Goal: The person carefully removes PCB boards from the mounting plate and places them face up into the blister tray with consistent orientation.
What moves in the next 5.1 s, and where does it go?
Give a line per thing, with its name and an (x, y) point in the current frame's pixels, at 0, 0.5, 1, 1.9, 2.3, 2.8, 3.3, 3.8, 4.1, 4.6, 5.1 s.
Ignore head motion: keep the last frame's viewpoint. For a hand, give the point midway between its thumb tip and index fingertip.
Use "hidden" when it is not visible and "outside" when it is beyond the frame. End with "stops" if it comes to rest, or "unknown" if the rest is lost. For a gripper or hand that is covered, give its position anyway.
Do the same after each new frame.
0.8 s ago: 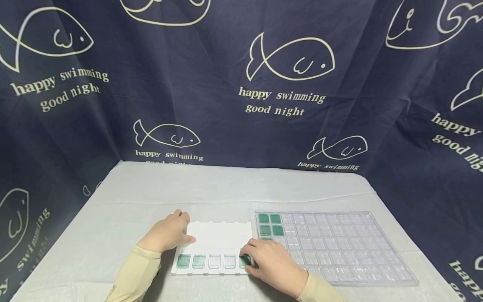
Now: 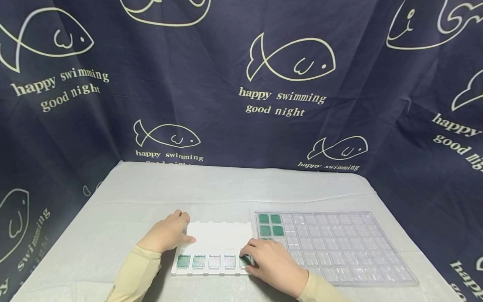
small green square PCB: (245, 261) (246, 261) (250, 257) (259, 249) (267, 242) (275, 240) (279, 242) stops
right hand: (248, 264) (249, 263) (252, 260) (261, 252) (268, 245) (277, 242) (282, 243) (284, 247) stops

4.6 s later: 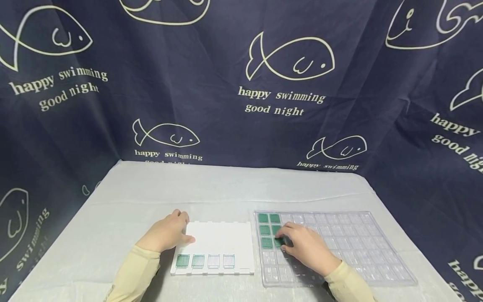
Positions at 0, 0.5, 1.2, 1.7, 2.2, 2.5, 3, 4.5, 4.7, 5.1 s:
right hand: (284, 245) (284, 245) (284, 246) (284, 246) (283, 244) (281, 244) (275, 240) (231, 257) (229, 262) (228, 264)

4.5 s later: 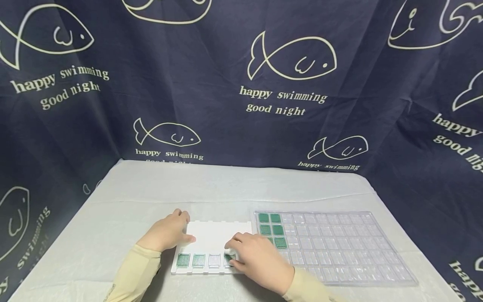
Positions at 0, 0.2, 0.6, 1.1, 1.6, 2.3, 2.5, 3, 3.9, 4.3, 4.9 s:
small green square PCB: (229, 261) (229, 261) (229, 261) (229, 260) (229, 261) (228, 261) (228, 261) (229, 261) (233, 257) (238, 254) (247, 250)
right hand: (232, 257) (230, 262) (229, 264) (228, 263) (229, 264) (232, 264) (232, 264) (232, 264) (236, 261) (240, 258) (248, 253)

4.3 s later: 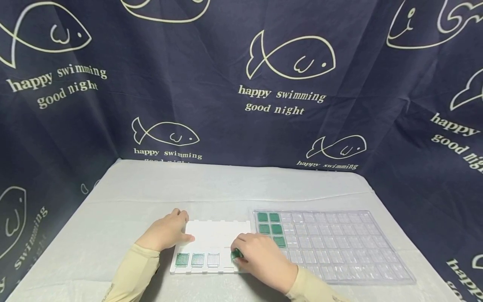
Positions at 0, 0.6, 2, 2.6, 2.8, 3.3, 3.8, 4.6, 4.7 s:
small green square PCB: (237, 253) (246, 250) (269, 251) (270, 253) stops
right hand: (239, 257) (247, 253) (269, 254) (270, 258) stops

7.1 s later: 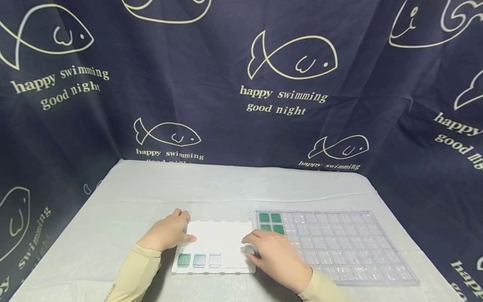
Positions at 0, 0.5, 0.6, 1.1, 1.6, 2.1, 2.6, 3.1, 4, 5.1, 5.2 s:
small green square PCB: (215, 261) (215, 261) (215, 261) (215, 261) (214, 261) (214, 260) (214, 260) (214, 260) (217, 259) (230, 254) (232, 253)
right hand: (249, 250) (230, 254) (227, 255) (217, 262) (217, 264) (218, 263) (218, 263) (219, 262) (222, 259) (235, 256) (236, 255)

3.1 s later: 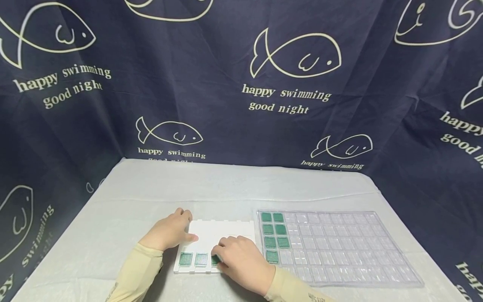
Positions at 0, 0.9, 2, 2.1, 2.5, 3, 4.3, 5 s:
small green square PCB: (216, 260) (219, 259) (231, 254) (234, 253) (240, 251) (248, 250) (277, 250) (285, 253)
right hand: (221, 262) (224, 259) (237, 256) (238, 255) (245, 253) (252, 252) (279, 252) (288, 256)

